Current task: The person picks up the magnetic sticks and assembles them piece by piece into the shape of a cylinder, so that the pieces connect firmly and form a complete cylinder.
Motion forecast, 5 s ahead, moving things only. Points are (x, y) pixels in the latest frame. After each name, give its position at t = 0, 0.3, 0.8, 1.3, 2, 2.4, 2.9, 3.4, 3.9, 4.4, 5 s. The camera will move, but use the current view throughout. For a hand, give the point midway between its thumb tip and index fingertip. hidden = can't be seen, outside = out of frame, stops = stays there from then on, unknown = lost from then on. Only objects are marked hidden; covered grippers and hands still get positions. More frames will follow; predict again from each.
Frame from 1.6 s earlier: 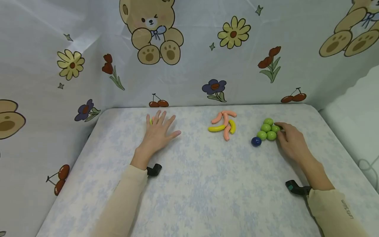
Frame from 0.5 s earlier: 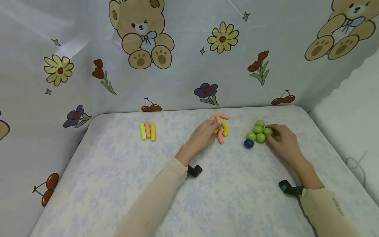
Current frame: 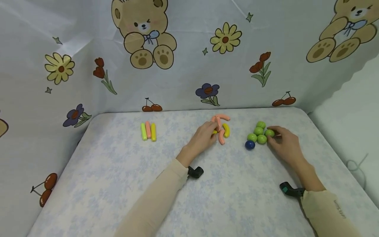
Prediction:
green magnetic ball: (269, 134) (274, 131) (268, 124) (234, 123) (199, 134) (196, 137) (196, 136) (196, 137) (194, 134) stops
yellow curved magnetic stick: (214, 132) (211, 133) (206, 132) (190, 135) (184, 134) (182, 136) stops
left hand: (219, 133) (218, 133) (214, 132) (200, 135) (192, 134) (190, 137) (194, 139) (194, 138) (193, 136) stops
right hand: (273, 133) (277, 130) (270, 123) (236, 124) (200, 135) (198, 137) (198, 136) (197, 136) (216, 125) (257, 116) (266, 121)

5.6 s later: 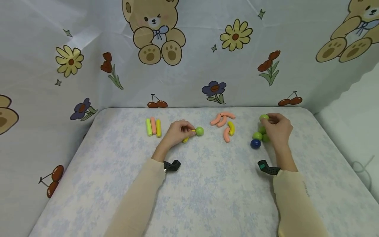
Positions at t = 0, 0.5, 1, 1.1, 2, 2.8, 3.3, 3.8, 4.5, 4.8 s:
green magnetic ball: (264, 118) (217, 126) (195, 145) (193, 144) (188, 148) stops
yellow curved magnetic stick: (232, 128) (232, 128) (232, 128) (232, 128) hidden (235, 125) (217, 132) (213, 135) stops
right hand: (268, 116) (219, 126) (197, 144) (195, 144) (224, 123) (236, 122) (217, 130) (212, 135) (258, 118) (267, 124)

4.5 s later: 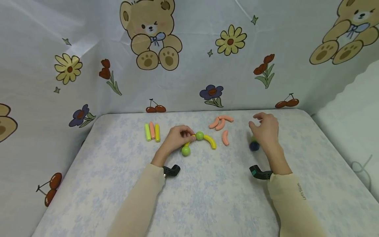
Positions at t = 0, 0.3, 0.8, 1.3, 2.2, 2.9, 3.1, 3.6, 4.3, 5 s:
green magnetic ball: (200, 136) (200, 136) (200, 136) (200, 136) (194, 132) (190, 134) (191, 133) (190, 133) (188, 134) (181, 131)
green magnetic ball: (262, 131) (262, 130) (263, 130) (239, 125) (213, 142) (211, 144) (210, 144) (208, 145) (208, 144) (201, 137)
yellow curved magnetic stick: (189, 142) (189, 142) (189, 142) (189, 142) (186, 141) (183, 145) (183, 145) (183, 145) (182, 146) (179, 145)
yellow curved magnetic stick: (211, 140) (211, 140) (211, 140) (211, 140) (205, 134) (202, 136) (202, 135) (201, 135) (200, 135) (192, 131)
pink curved magnetic stick: (224, 138) (224, 138) (224, 138) (224, 138) hidden hidden hidden hidden (223, 136) (209, 144)
left hand: (197, 137) (197, 137) (197, 137) (197, 135) (195, 132) (198, 134) (198, 133) (198, 133) (196, 134) (189, 130)
right hand: (255, 120) (265, 126) (263, 128) (239, 125) (213, 141) (210, 143) (209, 143) (217, 134) (225, 131) (212, 137)

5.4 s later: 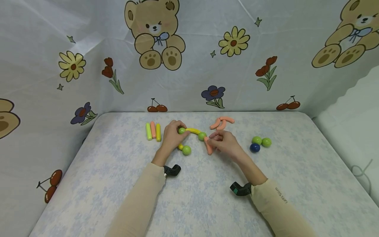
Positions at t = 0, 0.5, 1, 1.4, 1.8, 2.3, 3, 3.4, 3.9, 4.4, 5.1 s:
green magnetic ball: (182, 131) (183, 133) (183, 133) (187, 129) (194, 128) (197, 128) stops
green magnetic ball: (187, 150) (193, 152) (195, 151) (195, 147) (193, 146) (191, 145) (191, 142) stops
green magnetic ball: (202, 136) (203, 134) (204, 134) (208, 133) (212, 137) (212, 141) (212, 142) stops
yellow curved magnetic stick: (180, 145) (183, 147) (185, 147) (186, 141) (187, 138) (190, 135) stops
yellow curved magnetic stick: (193, 130) (193, 131) (194, 131) (198, 127) (204, 129) (206, 131) stops
pink curved magnetic stick: (209, 145) (207, 145) (205, 144) (206, 144) (206, 147) (203, 149) (202, 148) stops
light green straight magnetic stick: (149, 132) (149, 132) (149, 132) (149, 132) (149, 132) (149, 132) (149, 132) (149, 132) (148, 131) (155, 118) (193, 119)
left hand: (190, 131) (191, 132) (191, 132) (193, 128) (192, 131) (193, 131) (174, 119) (146, 127) (150, 132) (157, 120) (196, 120)
right hand: (211, 140) (211, 141) (209, 140) (211, 137) (206, 141) (205, 144) (204, 144) (204, 144) (205, 144) (203, 144) (201, 146)

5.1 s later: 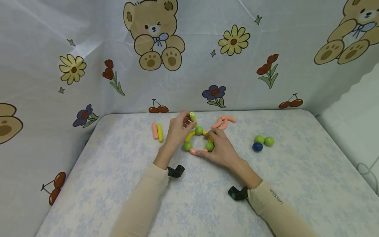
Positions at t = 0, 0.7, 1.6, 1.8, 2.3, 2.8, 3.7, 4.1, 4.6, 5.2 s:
yellow curved magnetic stick: (207, 134) (207, 134) (207, 134) (207, 134) (207, 134) (207, 134) (207, 134) (207, 134) (207, 134) (211, 141)
light green straight magnetic stick: (194, 119) (198, 121) (200, 118) (200, 118) (200, 118) (200, 118) (200, 118) (200, 118) (200, 118) (204, 122)
pink straight magnetic stick: (155, 130) (155, 130) (155, 130) (155, 130) (155, 130) (169, 122) (188, 133) (188, 133) (188, 134) (184, 131)
left hand: (197, 120) (201, 124) (174, 117) (160, 119) (156, 130) (170, 120) (192, 138) (190, 130) (181, 131) (188, 142)
right hand: (203, 146) (202, 148) (203, 146) (203, 145) (204, 144) (204, 144) (204, 144) (204, 144) (205, 141) (213, 133)

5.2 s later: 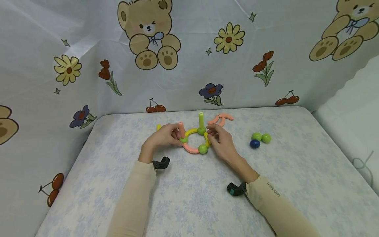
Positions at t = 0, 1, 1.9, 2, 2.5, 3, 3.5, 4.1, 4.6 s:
green magnetic ball: (201, 131) (206, 135) (208, 136) (208, 136) (208, 136) (208, 136) (208, 136) (208, 136) (205, 132)
green magnetic ball: (184, 139) (187, 130) (191, 126) (191, 126) (191, 126) (191, 126) (191, 126) (191, 126) (184, 127)
green magnetic ball: (203, 149) (190, 148) (188, 144) stops
yellow curved magnetic stick: (191, 132) (197, 130) (200, 127) (200, 127) (200, 127) (200, 127) (200, 127) (200, 127) (196, 126)
yellow curved magnetic stick: (208, 139) (202, 147) (201, 145) stops
pink curved magnetic stick: (189, 149) (183, 140) (183, 135) stops
light green straight magnetic stick: (201, 120) (208, 126) (209, 125) (209, 125) (209, 125) (209, 125) (209, 125) (209, 125) (206, 121)
pink straight magnetic stick: (182, 130) (186, 119) (190, 116) (190, 116) (190, 116) (190, 116) (190, 116) (190, 116) (184, 117)
yellow straight magnetic stick: (158, 128) (158, 128) (160, 133) (162, 133) (183, 124) (188, 134) stops
left hand: (185, 141) (186, 131) (162, 134) (164, 133) (187, 128) (193, 138) (192, 138) (184, 133) (186, 132)
right hand: (210, 131) (204, 139) (205, 139) (205, 139) (205, 139) (205, 139) (205, 139) (206, 138) (207, 134)

